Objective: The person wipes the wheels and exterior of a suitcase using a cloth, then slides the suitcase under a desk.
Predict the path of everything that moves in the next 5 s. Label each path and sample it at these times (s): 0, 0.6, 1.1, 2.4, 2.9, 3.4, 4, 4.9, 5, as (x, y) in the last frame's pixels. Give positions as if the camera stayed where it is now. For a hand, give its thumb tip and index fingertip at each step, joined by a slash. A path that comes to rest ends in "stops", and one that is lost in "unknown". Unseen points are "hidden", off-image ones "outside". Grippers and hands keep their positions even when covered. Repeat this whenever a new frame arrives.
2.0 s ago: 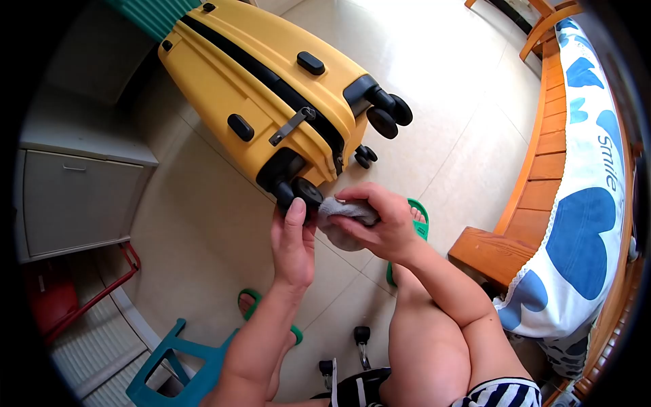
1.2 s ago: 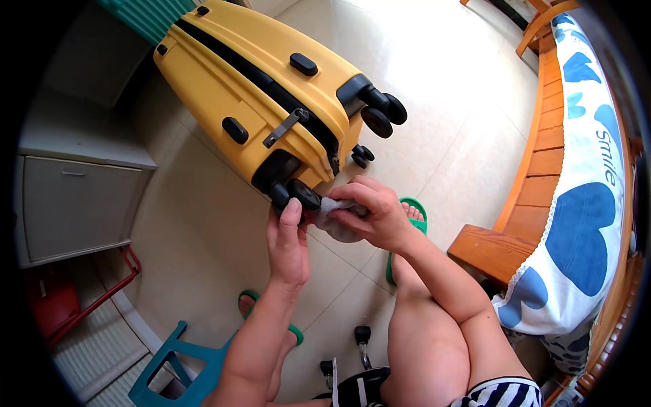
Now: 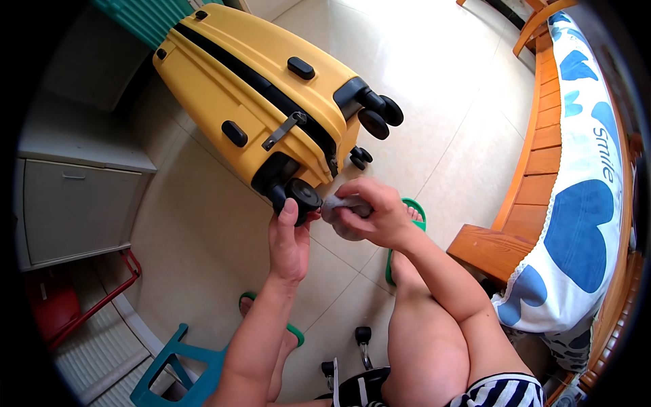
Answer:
gray cloth: (344, 214) (384, 177) (384, 178) (351, 207) (331, 217) (307, 221) (305, 206) (327, 202) (327, 214)
left hand: (283, 204)/(302, 190) (285, 207)/(297, 182) (288, 203)/(296, 180) (281, 211)/(283, 188) (282, 231)/(267, 204) (307, 231)/(264, 194) (302, 228)/(266, 195) stops
right hand: (342, 211)/(341, 196) (316, 198)/(310, 188) (319, 188)/(307, 180) (345, 197)/(343, 183) (331, 208)/(324, 193) (319, 218)/(302, 208) (294, 208)/(278, 200) (308, 204)/(301, 192) (320, 203)/(319, 195)

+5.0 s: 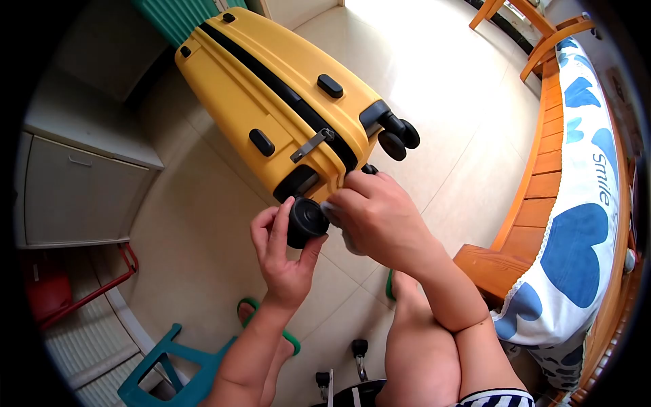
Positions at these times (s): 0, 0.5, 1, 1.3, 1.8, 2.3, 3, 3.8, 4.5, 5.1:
gray cloth: (346, 226) (335, 243) (316, 228) (337, 249) (338, 244) (337, 246) (329, 230) (326, 220) (346, 240) (365, 243)
left hand: (323, 235)/(291, 201) (315, 233)/(300, 197) (315, 230)/(298, 197) (316, 233)/(295, 196) (320, 229)/(302, 195) (316, 230)/(298, 195) (320, 227)/(300, 198) (323, 229)/(301, 199) (323, 228)/(304, 197) (322, 232)/(284, 201)
right hand: (340, 215)/(340, 208) (333, 242)/(331, 222) (308, 214)/(319, 206) (329, 241)/(340, 230) (330, 233)/(341, 226) (328, 233)/(341, 226) (320, 215)/(332, 208) (313, 205)/(323, 197) (333, 228)/(344, 217) (354, 233)/(359, 222)

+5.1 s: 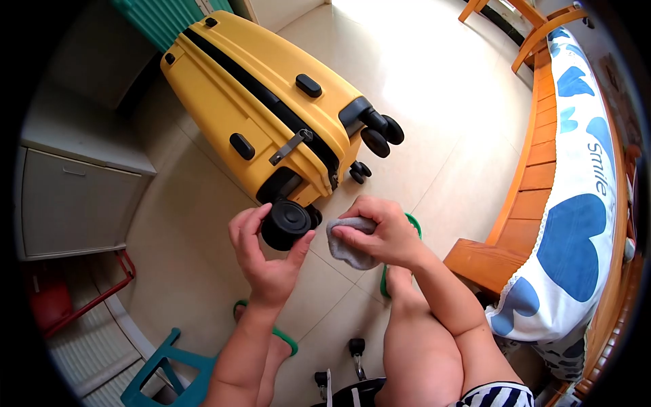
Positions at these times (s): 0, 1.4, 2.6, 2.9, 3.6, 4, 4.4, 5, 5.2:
yellow suitcase: (265, 113) (267, 110) (261, 106) (266, 99) (288, 80) (315, 88) (329, 93) (334, 101) (334, 102)
gray cloth: (351, 242) (342, 204) (373, 166) (372, 176) (355, 220) (368, 198) (367, 196) (371, 194) (376, 200)
left hand: (306, 232)/(266, 203) (201, 159)/(199, 139) (255, 195)/(266, 181) (241, 205)/(272, 172) (308, 91)/(276, 73) (337, 174)/(314, 137) (313, 176)/(312, 138) (279, 187)/(305, 187) (287, 185)/(308, 187)
right hand: (339, 232)/(344, 221) (323, 198)/(358, 143) (366, 117)/(352, 117) (364, 154)/(357, 151) (377, 143)/(362, 136) (394, 155)/(378, 152) (394, 160)/(375, 162) (397, 160)/(381, 161) (400, 164)/(384, 166)

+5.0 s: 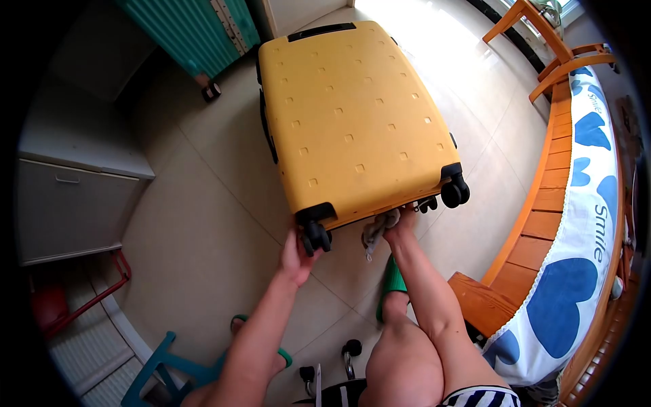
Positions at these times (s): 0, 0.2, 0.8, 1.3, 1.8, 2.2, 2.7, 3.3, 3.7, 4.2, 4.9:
gray cloth: (378, 226) (382, 231) (386, 246) (340, 236) (332, 261) (337, 237) (364, 228) (399, 217) (361, 229) (373, 196) (383, 191)
left hand: (288, 220)/(314, 220) (297, 218)/(318, 220) (296, 230)/(324, 240) (308, 240)/(308, 240) (313, 246)/(305, 241) (313, 247)/(308, 242) stops
right hand: (409, 194)/(392, 193) (410, 198)/(395, 197) (398, 221)/(386, 219) (345, 244)/(345, 235) (337, 243)/(333, 225) (347, 238)/(344, 222) (332, 237)/(334, 233) (406, 206)/(409, 201) (365, 220)/(371, 213) (384, 185)/(386, 190) (389, 185)/(394, 187)

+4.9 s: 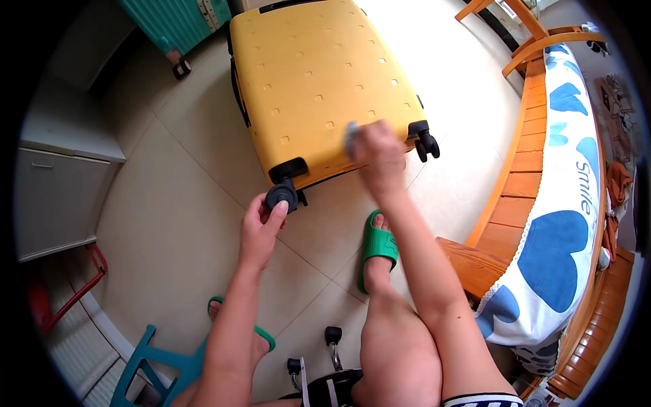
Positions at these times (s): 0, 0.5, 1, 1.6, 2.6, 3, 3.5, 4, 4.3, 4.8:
gray cloth: (354, 141) (315, 155) (332, 202) (297, 192) (319, 206) (300, 205) (303, 207) (305, 211) (299, 197) (299, 202)
left hand: (284, 202)/(281, 197) (284, 201)/(279, 197) (294, 212)/(274, 183) (287, 213)/(275, 182) (300, 213)/(287, 178) (294, 210)/(286, 176) (293, 210)/(288, 176) (294, 210)/(289, 177) (291, 207)/(285, 178) (294, 205)/(285, 177)
right hand: (359, 134)/(364, 136) (320, 151)/(327, 153) (330, 185)/(332, 177) (298, 188)/(300, 182) (313, 194)/(311, 179) (292, 196)/(299, 183) (295, 199)/(306, 191) (296, 201)/(309, 194) (291, 184)/(301, 176) (291, 190)/(301, 182)

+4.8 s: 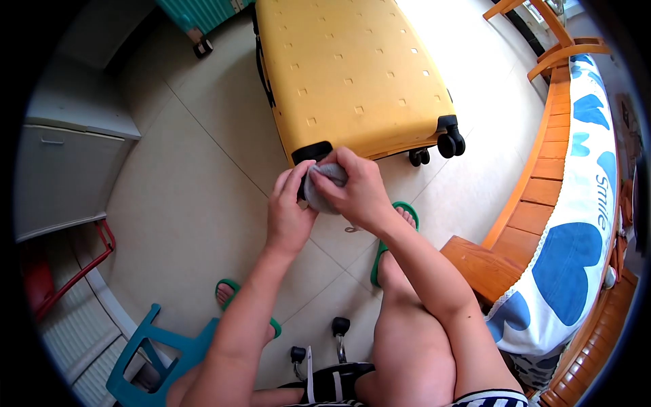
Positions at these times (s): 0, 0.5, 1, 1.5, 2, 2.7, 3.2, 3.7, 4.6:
gray cloth: (323, 187) (328, 200) (329, 201) (327, 194) (326, 183) (334, 198) (359, 176) (328, 177) (321, 177)
right hand: (316, 174)/(326, 167) (319, 186)/(330, 178) (320, 189)/(331, 183) (318, 181)/(329, 173) (314, 170)/(327, 165) (319, 183)/(329, 178) (349, 152)/(355, 154) (314, 159)/(326, 159) (323, 183)/(317, 170)

